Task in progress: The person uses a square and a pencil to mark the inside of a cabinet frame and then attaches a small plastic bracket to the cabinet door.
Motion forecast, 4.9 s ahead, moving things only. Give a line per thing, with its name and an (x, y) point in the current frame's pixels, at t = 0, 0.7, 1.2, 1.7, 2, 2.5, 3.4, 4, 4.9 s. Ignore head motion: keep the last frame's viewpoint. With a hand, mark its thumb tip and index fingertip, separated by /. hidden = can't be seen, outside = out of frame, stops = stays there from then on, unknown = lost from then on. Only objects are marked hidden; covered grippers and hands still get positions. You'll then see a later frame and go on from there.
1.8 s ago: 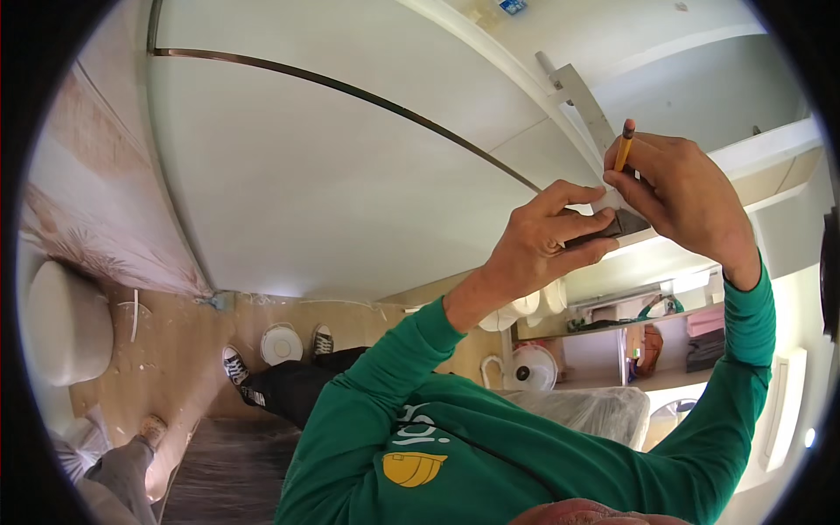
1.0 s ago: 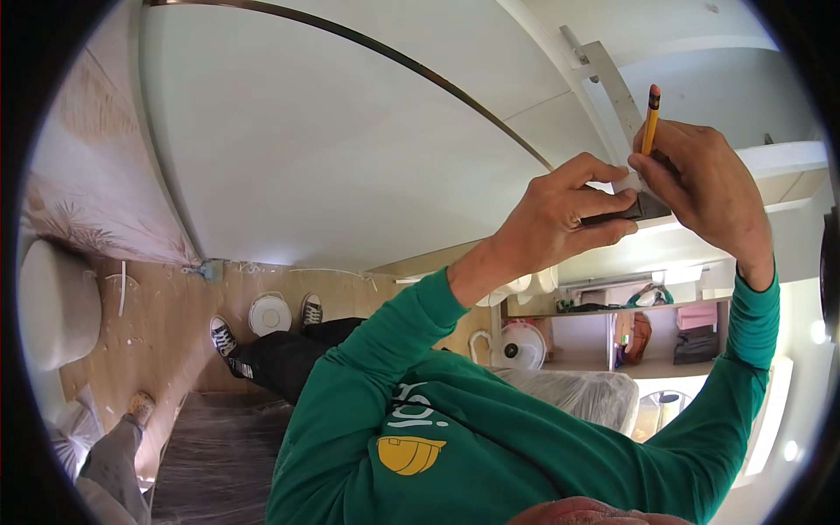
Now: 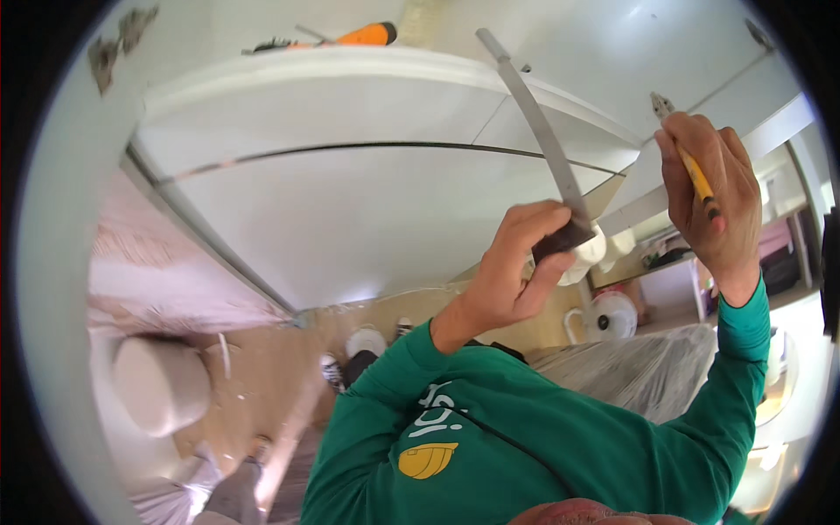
metal try square: (556, 171) (561, 268) (472, 259) (458, 271) (419, 313) (365, 334) (365, 324) (381, 323) (377, 315)
yellow pencil: (696, 176) hidden hidden hidden hidden hidden outside (161, 23) (164, 31)
left hand: (559, 258)/(559, 215) (516, 304)/(537, 269) (488, 302)/(465, 254) (459, 304)/(445, 268) (453, 320)/(438, 287) (397, 338)/(395, 312) (392, 323)/(377, 311) (404, 326)/(383, 320) (400, 318)/(380, 319)
right hand: (658, 142)/(669, 129) (545, 160)/(541, 123) (449, 176)/(427, 144) (460, 189)/(433, 165) (478, 200)/(447, 178) (552, 261)/(513, 246) (172, 14)/(173, 38) (133, 50)/(123, 67) (162, 26)/(145, 35)

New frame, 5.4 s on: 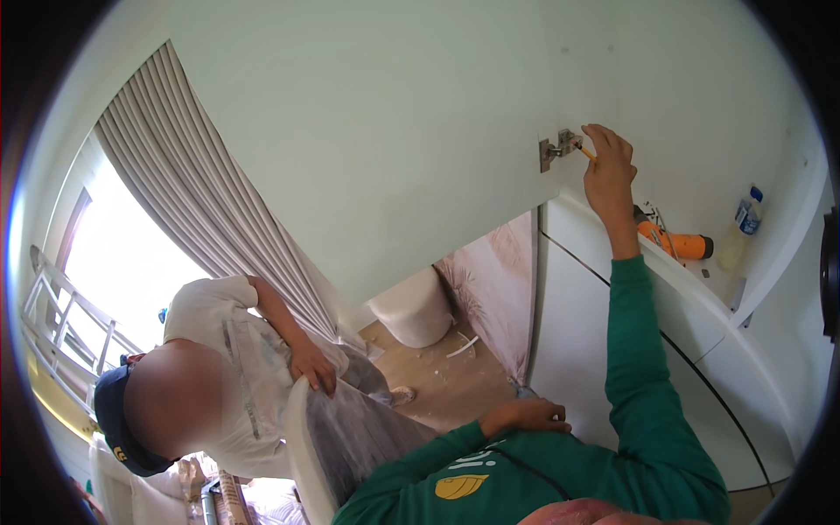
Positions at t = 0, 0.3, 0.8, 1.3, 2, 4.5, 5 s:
metal try square: (556, 417) (557, 418) hidden hidden hidden (551, 419) (545, 386)
yellow pencil: (587, 154) (577, 149) (608, 158) hidden hidden hidden hidden
left hand: (568, 429)/(559, 424) (568, 429)/(557, 424) (566, 428)/(558, 423) (560, 420)/(554, 416) (560, 416)/(553, 413) (565, 401)/(561, 398) (505, 354)/(535, 370)
right hand: (597, 162)/(582, 131) (583, 160)/(570, 130) (586, 163)/(595, 151) outside outside unknown

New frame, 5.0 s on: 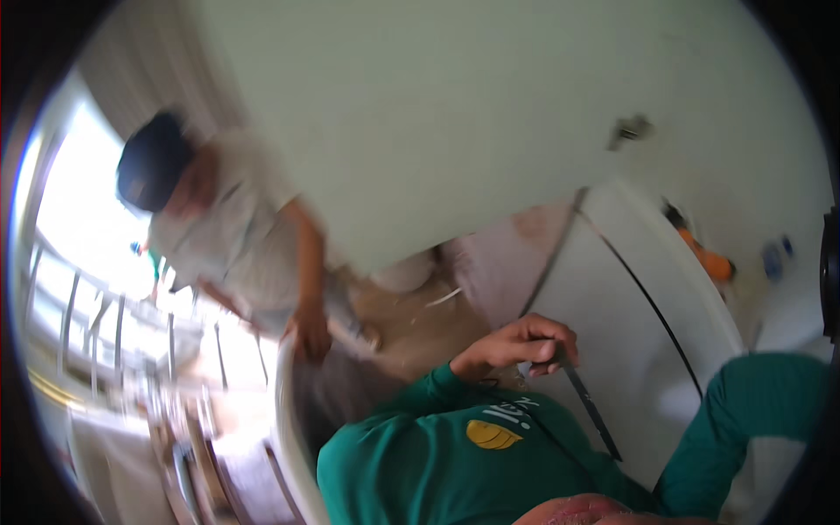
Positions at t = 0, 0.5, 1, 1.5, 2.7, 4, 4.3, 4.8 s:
metal try square: (581, 391) (588, 349) (689, 209) hidden (788, 260) (733, 205) (732, 192) (690, 453)
left hand: (549, 353)/(567, 368) (587, 279)/(596, 302) (628, 148)/(661, 174) (740, 246)/(745, 278) (744, 238)/(754, 270) (679, 172)/(682, 204) (676, 162)/(682, 197) (697, 362)/(710, 399)

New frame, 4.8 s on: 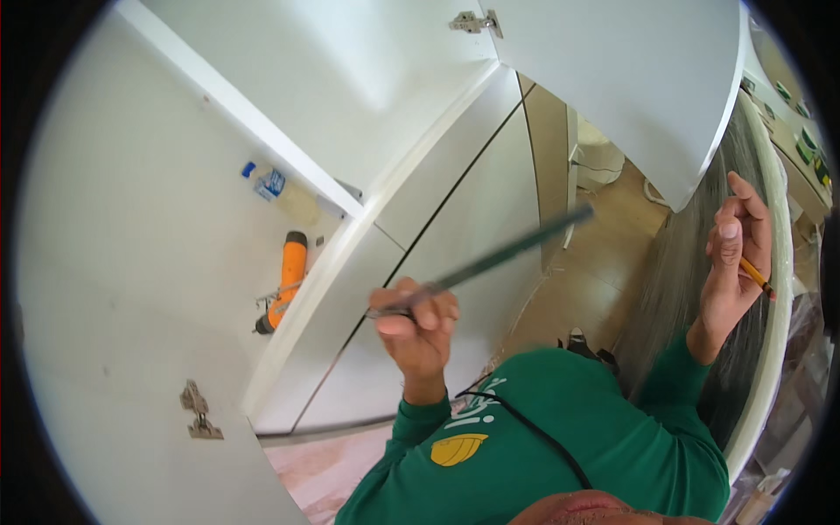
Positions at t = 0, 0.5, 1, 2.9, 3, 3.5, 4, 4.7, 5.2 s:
metal try square: (466, 273) (569, 182) (637, 189) (689, 190) (637, 228) (661, 193) (672, 159) (675, 151) (678, 135)
yellow pencil: (753, 273) (708, 319) hidden (720, 276) (715, 315) (770, 289) (709, 219) (689, 200) (701, 199)
left hand: (362, 333)/(394, 290) (610, 271)/(571, 202) (670, 256)/(654, 214) (692, 179)/(727, 132) (658, 142)/(755, 117) (746, 183)/(752, 161) (734, 172)/(745, 173) (727, 181)/(732, 184) (728, 177)/(741, 165)
right hand: (728, 213)/(729, 176) (661, 282)/(676, 243) (665, 249)/(671, 238) (712, 260)/(712, 230) (682, 266)/(678, 245) (746, 216)/(733, 193) (695, 182)/(695, 180) (689, 177)/(717, 168) (701, 174)/(719, 170)

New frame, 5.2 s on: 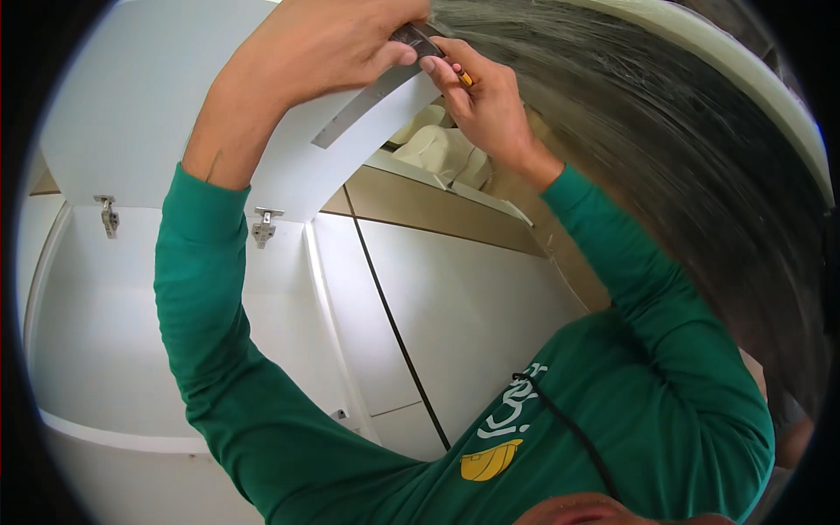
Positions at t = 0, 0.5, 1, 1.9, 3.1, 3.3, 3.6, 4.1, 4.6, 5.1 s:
metal try square: (375, 91) (383, 92) (390, 93) (398, 101) (390, 98) (390, 104) (368, 119) stops
yellow pencil: (462, 74) (489, 74) (548, 122) (497, 123) (490, 122) (488, 121) (475, 128) (461, 126) (467, 119) (468, 117)
left hand: (416, 40)/(404, 21) (405, 43)/(403, 24) (414, 40)/(408, 23) (424, 58)/(413, 38) (416, 52)/(398, 35) (427, 48)/(415, 27) (390, 40)/(380, 20) (392, 45)/(385, 27) (411, 55)/(406, 28) (410, 54)/(403, 30)
right hand: (431, 69)/(431, 44) (457, 61)/(443, 43) (519, 102)/(500, 113) (467, 104)/(458, 89) (461, 105)/(461, 92) (458, 98)/(464, 88) (437, 106)/(441, 98) (427, 108)/(430, 96) (431, 102)/(435, 93) (433, 102)/(437, 96)

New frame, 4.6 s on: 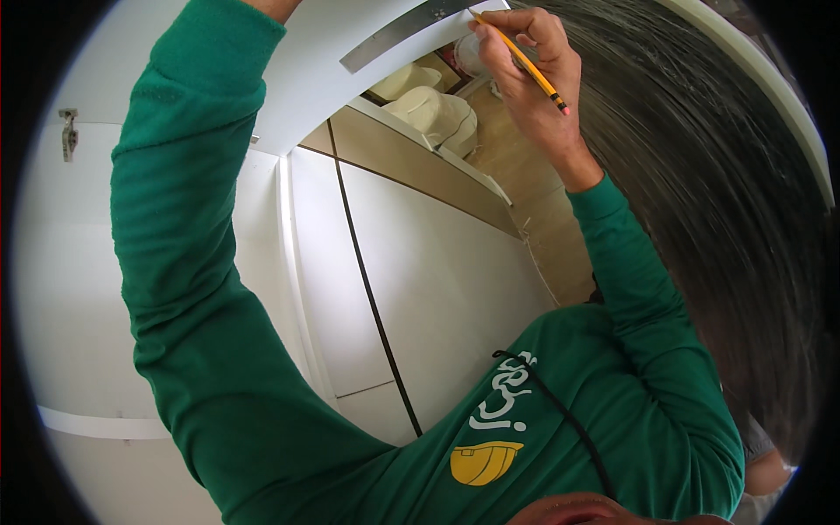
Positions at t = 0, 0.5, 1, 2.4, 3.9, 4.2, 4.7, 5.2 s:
metal try square: (407, 24) (407, 24) (432, 14) (582, 277) (595, 266) (551, 168) (542, 147) (542, 149)
yellow pencil: (520, 59) (523, 57) (632, 90) hidden (658, 25) (543, 26) (513, 32) (515, 29)
left hand: outside outside outside (558, 302)/(547, 284) (509, 207)/(560, 227) (474, 68)/(502, 59) (471, 35)/(497, 47) (470, 39)/(494, 46)
right hand: (484, 29)/(490, 22) (487, 29)/(492, 25) (595, 40)/(596, 26) unknown

